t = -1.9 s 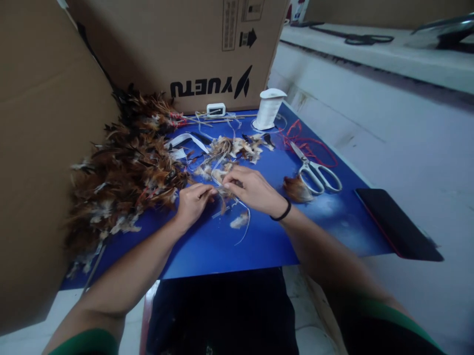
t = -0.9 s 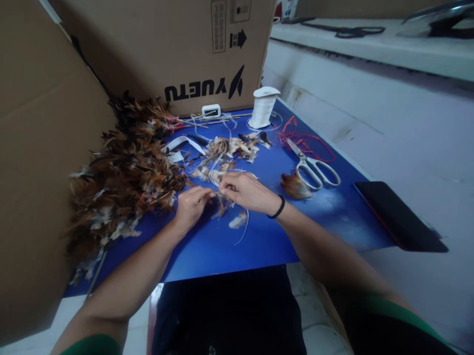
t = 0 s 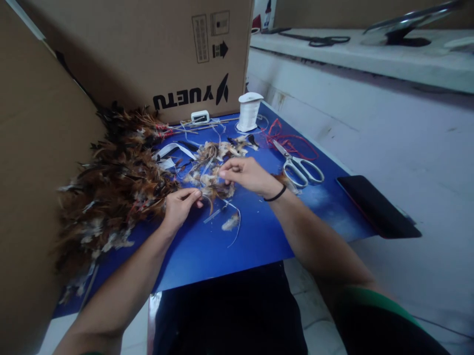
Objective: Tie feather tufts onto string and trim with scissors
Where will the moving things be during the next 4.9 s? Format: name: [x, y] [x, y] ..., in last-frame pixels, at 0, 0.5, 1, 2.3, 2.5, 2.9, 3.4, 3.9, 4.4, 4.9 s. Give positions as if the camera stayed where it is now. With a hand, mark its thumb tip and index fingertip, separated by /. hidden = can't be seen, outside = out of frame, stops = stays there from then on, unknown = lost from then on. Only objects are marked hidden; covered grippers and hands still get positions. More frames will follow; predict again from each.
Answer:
brown feather tuft bundle: [215, 190] [207, 186] [209, 181] [199, 173] [200, 173] stops
small tan and white feather: hidden hidden hidden hidden hidden hidden [248, 154] [263, 155] [248, 163] [258, 176]
left hand: [200, 192]/[202, 195] [202, 193]/[202, 197] [200, 191]/[198, 196] [195, 190]/[189, 192] stops
right hand: [221, 174]/[221, 175] [214, 190]/[203, 182] [234, 154]/[233, 157] [239, 167]/[235, 166] [244, 161]/[242, 162] [233, 165]/[230, 159] [250, 151]/[250, 146] [265, 150]/[259, 146] [248, 167]/[245, 168] [251, 154]/[249, 147]

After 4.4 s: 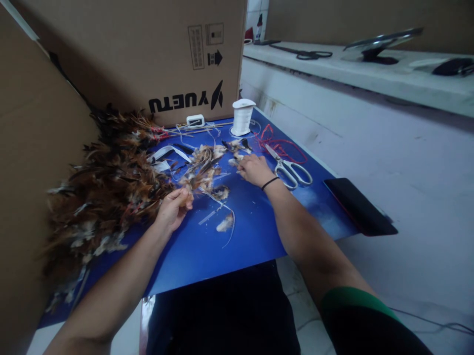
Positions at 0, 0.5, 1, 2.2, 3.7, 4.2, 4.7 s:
small tan and white feather: [241, 166] [251, 178] [251, 178] [251, 178] hidden hidden hidden
right hand: [242, 170]/[239, 171] [245, 157]/[242, 151] [248, 149]/[254, 151] [240, 159]/[245, 159] [135, 179]/[116, 174] [228, 186]/[225, 185] [223, 184]/[222, 186]

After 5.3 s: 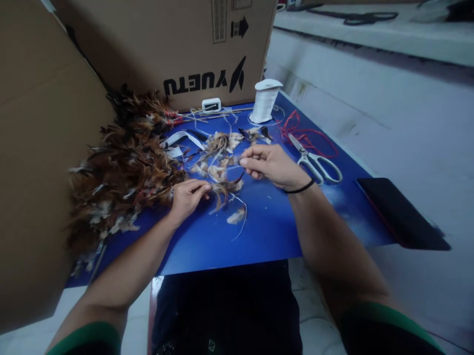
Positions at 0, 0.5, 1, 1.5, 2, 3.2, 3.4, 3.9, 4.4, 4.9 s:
brown feather tuft bundle: [224, 188] [227, 193] [223, 200] [224, 203] [224, 202] [227, 196] [225, 187] [212, 166] [205, 157] [206, 159]
small grey-brown feather: [236, 162] [228, 164] [226, 186] [226, 189] [225, 189] hidden hidden hidden hidden hidden
left hand: [210, 185]/[211, 189] [212, 194]/[215, 193] [213, 194]/[217, 194] [215, 199]/[220, 196] [215, 198]/[219, 197] [214, 193]/[216, 195] [210, 185]/[210, 190] [201, 180]/[194, 185] [195, 175]/[188, 178] [199, 177]/[194, 178]
right hand: [239, 162]/[242, 164] [231, 169]/[231, 172] [228, 192]/[228, 195] [229, 195]/[229, 199] [227, 195]/[228, 198] [226, 186]/[224, 185] [236, 165]/[235, 163] [246, 162]/[240, 159] [241, 181]/[233, 180] [244, 166]/[235, 164]

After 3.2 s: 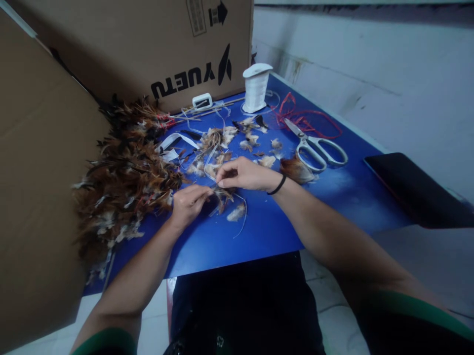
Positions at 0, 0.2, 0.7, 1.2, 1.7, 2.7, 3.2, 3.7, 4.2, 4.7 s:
brown feather tuft bundle: [223, 194] [221, 185] [205, 165] [198, 157] [198, 159] [195, 162] [197, 160] stops
left hand: [210, 192]/[213, 194] [205, 185]/[207, 190] [195, 181]/[190, 187] [190, 177]/[183, 181] [193, 178]/[189, 180] stops
right hand: [220, 184]/[219, 184] [229, 161]/[228, 159] [240, 157]/[233, 154] [238, 177]/[230, 176] [240, 160]/[231, 159] [237, 154]/[241, 150] [239, 146]/[246, 146] [248, 142]/[255, 144] [266, 153]/[260, 154] [250, 149]/[250, 147]

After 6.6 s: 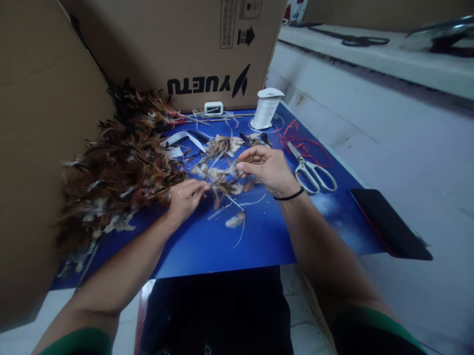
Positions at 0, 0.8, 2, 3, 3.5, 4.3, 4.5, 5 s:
brown feather tuft bundle: [223, 189] [218, 196] [217, 178] [203, 160] [202, 162] [203, 161] [204, 163] [223, 187]
small pale fluffy feather: [234, 171] [220, 184] hidden hidden hidden hidden hidden hidden
left hand: [208, 188]/[210, 189] [209, 195]/[212, 190] [205, 181]/[205, 188] [195, 175]/[188, 178] [194, 176]/[187, 178] [196, 175]/[189, 178] [198, 177]/[192, 179] [213, 188]/[209, 197]
right hand: [235, 165]/[240, 160] [220, 183]/[226, 178] [238, 152]/[243, 160] [236, 195]/[235, 196] [233, 199]/[230, 203] [250, 193]/[249, 195] [242, 182]/[244, 181] [210, 181]/[219, 183]

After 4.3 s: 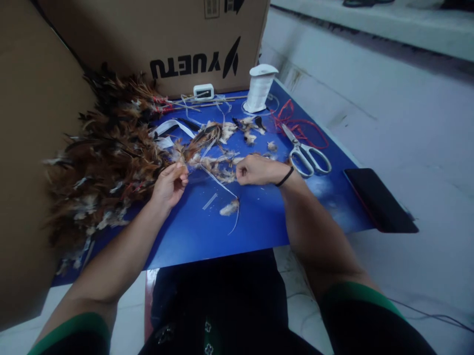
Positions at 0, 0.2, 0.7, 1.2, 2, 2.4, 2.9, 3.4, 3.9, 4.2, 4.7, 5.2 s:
brown feather tuft bundle: [193, 150] [194, 152] [214, 175] [215, 177] [215, 178] [214, 177] [212, 175] [211, 173] [206, 170] [201, 167] stops
left hand: [186, 166]/[179, 169] [188, 167]/[182, 170] [203, 178]/[201, 187] [205, 180]/[204, 187] [205, 181]/[203, 186] [203, 179]/[202, 186] [203, 179]/[201, 187] [202, 178]/[201, 181] [197, 175]/[196, 178] [193, 171]/[192, 174] stops
right hand: [242, 180]/[242, 183] [234, 169]/[235, 169] [200, 171]/[210, 172] [205, 182]/[209, 180] [207, 181]/[206, 183] [205, 184]/[199, 178] [204, 185]/[202, 179] [201, 184]/[203, 179] [200, 180]/[205, 185] [204, 179]/[204, 187] [200, 182]/[203, 186] [196, 185]/[199, 188]

